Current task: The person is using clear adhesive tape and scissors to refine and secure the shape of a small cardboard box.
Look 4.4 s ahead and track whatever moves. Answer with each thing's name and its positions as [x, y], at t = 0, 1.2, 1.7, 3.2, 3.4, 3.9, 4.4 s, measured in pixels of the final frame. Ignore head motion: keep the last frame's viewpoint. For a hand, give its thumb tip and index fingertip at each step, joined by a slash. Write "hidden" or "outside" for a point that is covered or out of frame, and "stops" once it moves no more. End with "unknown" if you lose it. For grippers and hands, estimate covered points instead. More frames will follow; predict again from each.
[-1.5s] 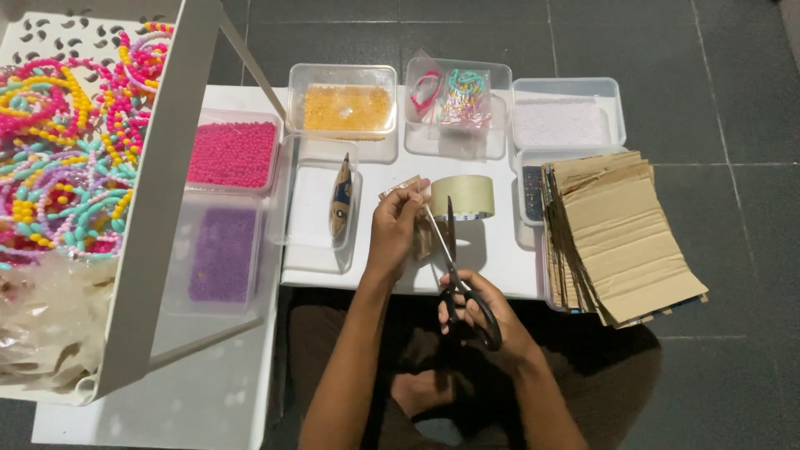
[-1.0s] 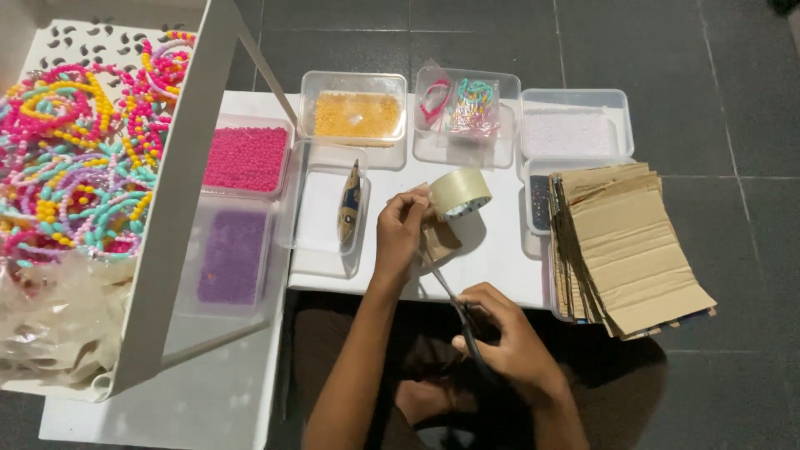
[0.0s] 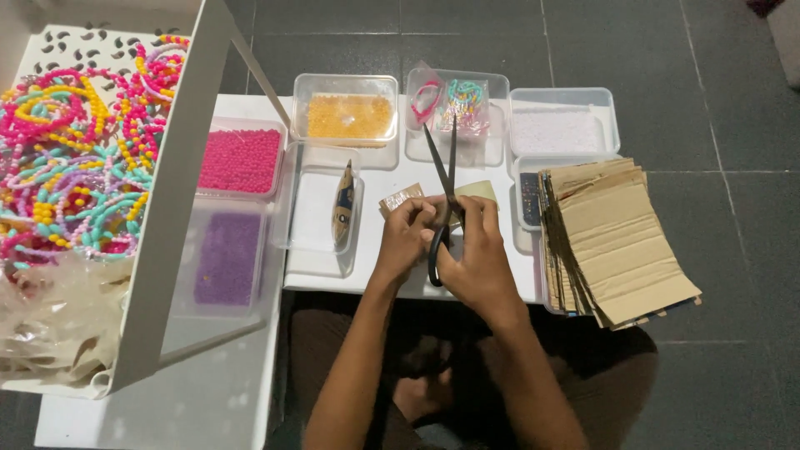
black-handled scissors: [449, 206] [458, 274] [454, 259] [461, 255] [460, 254] [458, 252] [467, 253]
roll of clear adhesive tape: [474, 198] [469, 202] [475, 205] [483, 206] stops
right hand: [426, 235]/[450, 202] [470, 288]/[444, 275] [467, 275]/[441, 262] [475, 264]/[447, 258] [475, 263]/[448, 257] [468, 267]/[448, 257] [472, 268]/[458, 256]

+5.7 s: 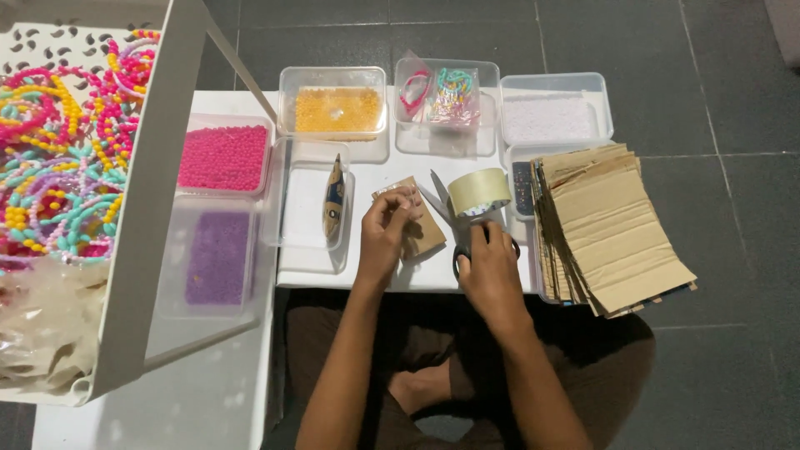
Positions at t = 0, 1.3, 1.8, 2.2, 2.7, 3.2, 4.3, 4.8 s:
cut piece of clear tape: [410, 204] [419, 217] [420, 221] [421, 223] [421, 221] [425, 219] [444, 216] [444, 221]
left hand: [408, 203]/[410, 209] [423, 228]/[424, 223] [421, 229]/[424, 223] [418, 239]/[426, 225] [417, 238]/[409, 226] [418, 238]/[411, 221] [411, 218]/[370, 178] [414, 243]/[400, 211]
right hand: [462, 259]/[473, 229] [420, 218]/[425, 219] [417, 225]/[421, 220] [416, 230]/[427, 219] [425, 224]/[431, 217] [428, 220]/[433, 216] [444, 217]/[451, 215] [443, 225]/[452, 218]

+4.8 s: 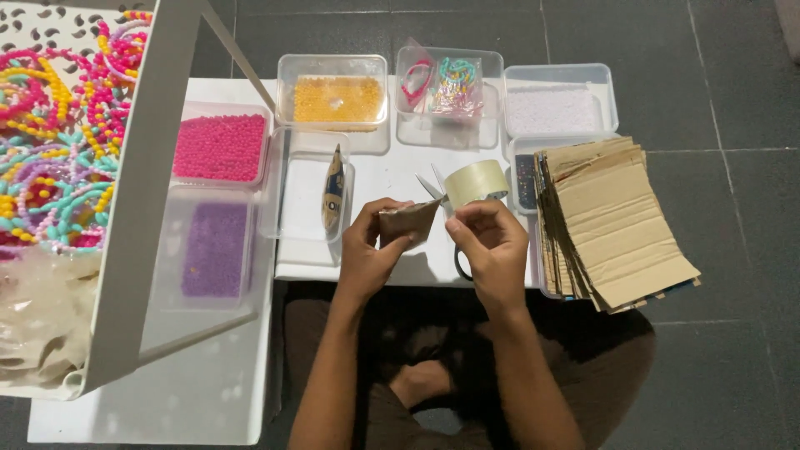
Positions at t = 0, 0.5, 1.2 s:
small folded cardboard box: [406, 225] [416, 247] [424, 259]
left hand: [419, 239]/[405, 207] [420, 248]/[423, 207] [432, 259]/[435, 220]
right hand: [450, 221]/[459, 215] [450, 229]/[464, 210] [438, 236]/[447, 218]

